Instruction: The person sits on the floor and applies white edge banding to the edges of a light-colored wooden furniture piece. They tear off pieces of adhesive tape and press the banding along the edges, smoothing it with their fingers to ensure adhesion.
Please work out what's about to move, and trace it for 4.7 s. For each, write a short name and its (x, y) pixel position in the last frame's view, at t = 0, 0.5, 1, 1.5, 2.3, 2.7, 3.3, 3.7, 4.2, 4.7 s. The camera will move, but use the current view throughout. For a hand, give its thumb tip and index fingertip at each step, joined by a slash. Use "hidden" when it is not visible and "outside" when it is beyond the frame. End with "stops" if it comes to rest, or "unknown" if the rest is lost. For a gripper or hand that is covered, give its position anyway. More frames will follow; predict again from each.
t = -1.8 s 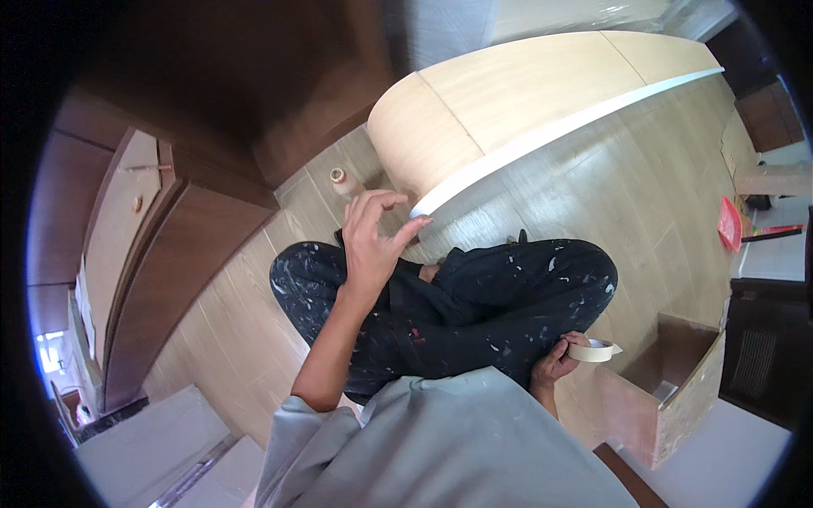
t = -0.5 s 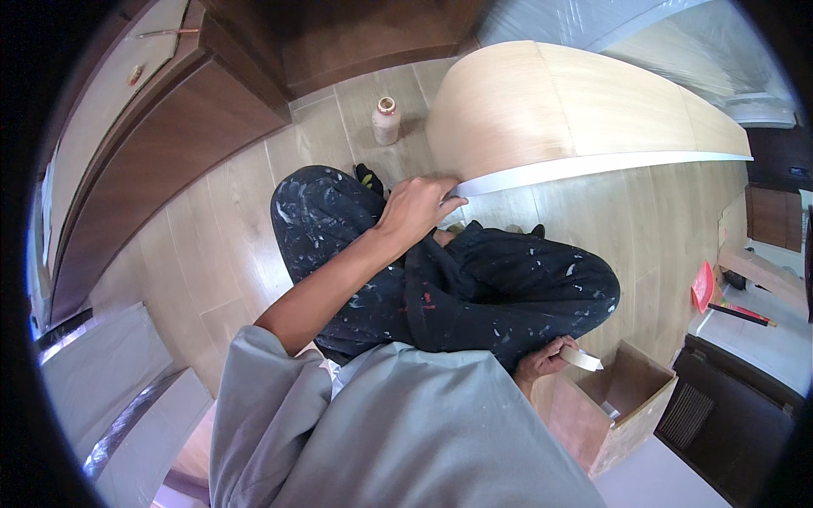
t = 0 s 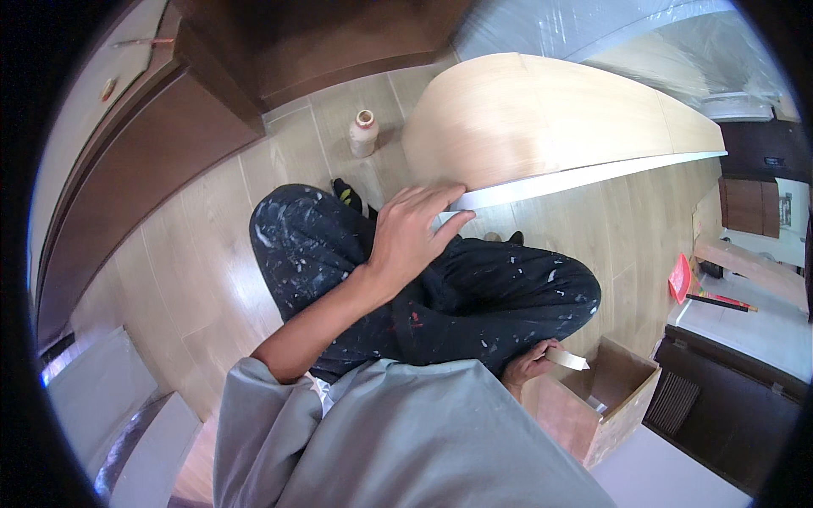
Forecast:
roll of masking tape: (567, 359) (563, 364) (564, 365) (567, 369) (554, 360) (548, 358) (539, 353) (554, 334) (513, 340) (514, 344)
left hand: (467, 218)/(461, 190) (521, 246)/(535, 187) (483, 238)/(490, 180) (489, 241)/(483, 199) (502, 235)/(504, 156) (515, 130)/(514, 52) (503, 105)/(513, 47) (533, 72)/(519, 24) (550, 40)/(513, 19) (553, 47)/(508, 43)
right hand: (543, 342)/(545, 340) (538, 349)/(543, 349) (540, 356)/(543, 355) (542, 357)/(544, 361) (528, 341)/(534, 342) (521, 342)/(524, 341) (512, 334)/(521, 335) (536, 321)/(540, 320) (496, 337)/(509, 327) (495, 340)/(507, 329)

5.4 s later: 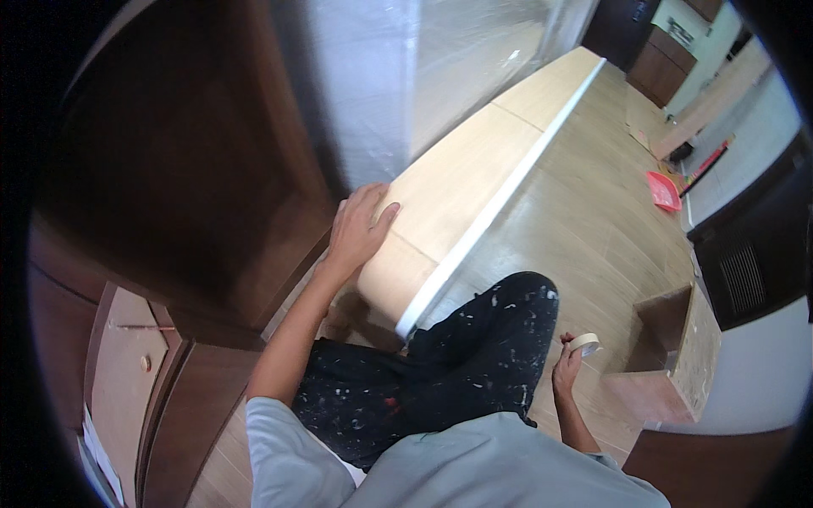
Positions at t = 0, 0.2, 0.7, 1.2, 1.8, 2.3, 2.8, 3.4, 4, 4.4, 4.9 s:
roll of masking tape: (583, 344) (574, 346) (560, 352) (498, 380) (491, 377) stops
left hand: (393, 207)/(384, 187) (379, 207)/(377, 195) (369, 210)/(374, 202) (365, 208)/(369, 199) stops
right hand: (567, 344)/(566, 337) (550, 348)/(551, 335) (530, 360)/(527, 347) (498, 410)/(491, 397) (419, 257)/(413, 250) (417, 248)/(408, 240) (416, 246)/(406, 242) (418, 246)/(409, 241) (414, 244)/(405, 239) (415, 245)/(405, 240) (426, 262)/(412, 249)

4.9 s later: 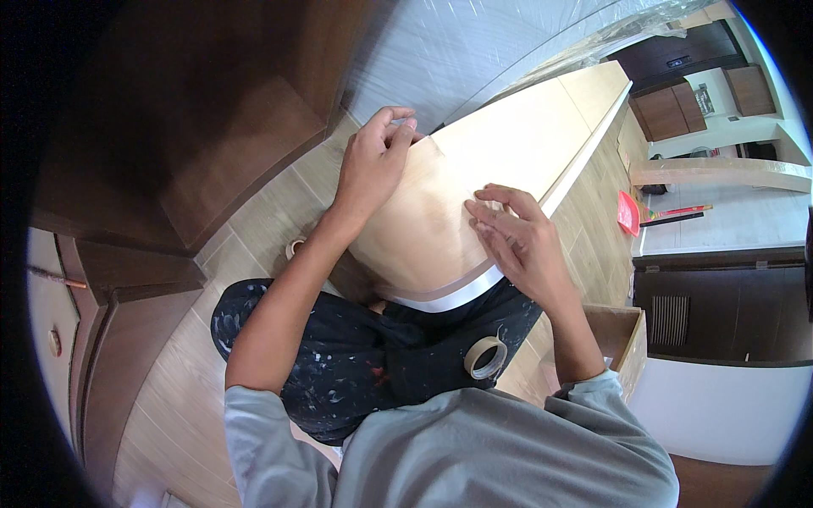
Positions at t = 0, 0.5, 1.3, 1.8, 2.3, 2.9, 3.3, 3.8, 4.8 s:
right hand: (480, 228)/(469, 206) (460, 248)/(461, 200) (457, 257)/(462, 201) (445, 254)/(458, 190) (460, 279)/(475, 215) (440, 245)/(456, 178) (422, 224)/(439, 158) (440, 188)/(455, 126) (537, 166)/(536, 124)

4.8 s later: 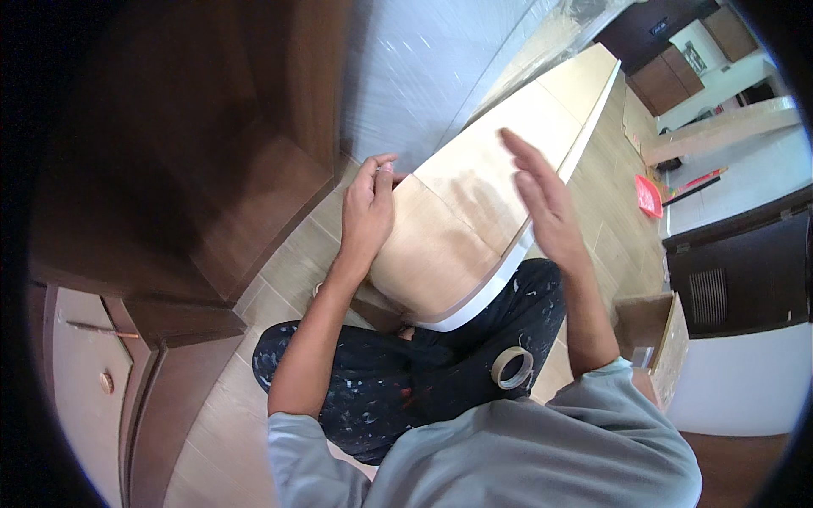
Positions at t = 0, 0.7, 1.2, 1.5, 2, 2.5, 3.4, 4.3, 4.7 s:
left hand: (387, 165)/(394, 158) (416, 230)/(409, 179) (462, 275)/(461, 256) (480, 307)/(469, 270) (489, 361)/(492, 258) (507, 332)/(504, 226) (417, 267)/(403, 190) (356, 426)/(318, 414) outside/(607, 458)
right hand: (514, 178)/(508, 137) (546, 313)/(567, 295) (545, 314)/(567, 298) (546, 315)/(567, 299) (546, 315)/(567, 299) (545, 315)/(565, 298) (533, 316)/(556, 295) (555, 157)/(557, 131) (366, 126)/(368, 113)

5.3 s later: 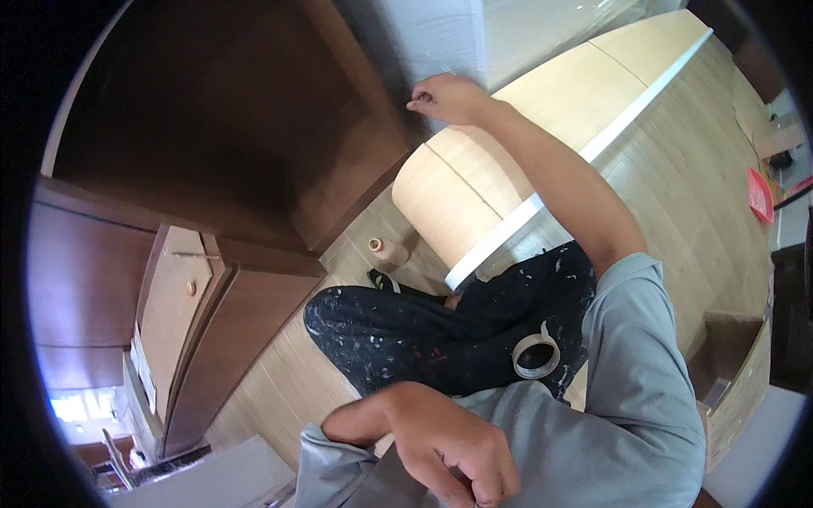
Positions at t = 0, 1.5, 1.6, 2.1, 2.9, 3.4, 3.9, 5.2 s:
left hand: outside/(454, 504) outside outside (441, 334)/(417, 215) (461, 357)/(478, 221) (474, 342)/(493, 224) (465, 228)/(416, 131) (368, 353)/(324, 346)
right hand: (409, 106)/(421, 103) (397, 100)/(407, 93) (388, 103)/(399, 95) (403, 105)/(420, 101) (398, 107)/(418, 103) (399, 106)/(421, 107) (400, 107)/(421, 108) (453, 104)/(471, 93)

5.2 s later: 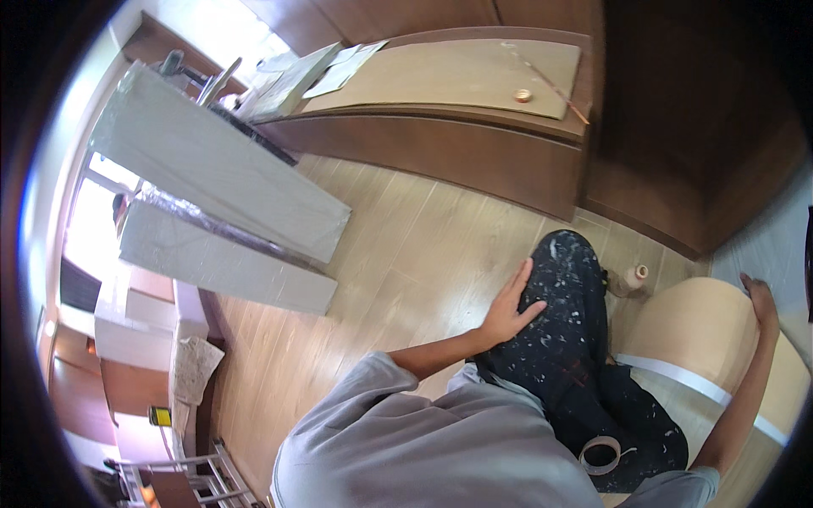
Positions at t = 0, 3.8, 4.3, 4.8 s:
right hand: (745, 277)/(752, 284) (757, 330)/(771, 328) unknown

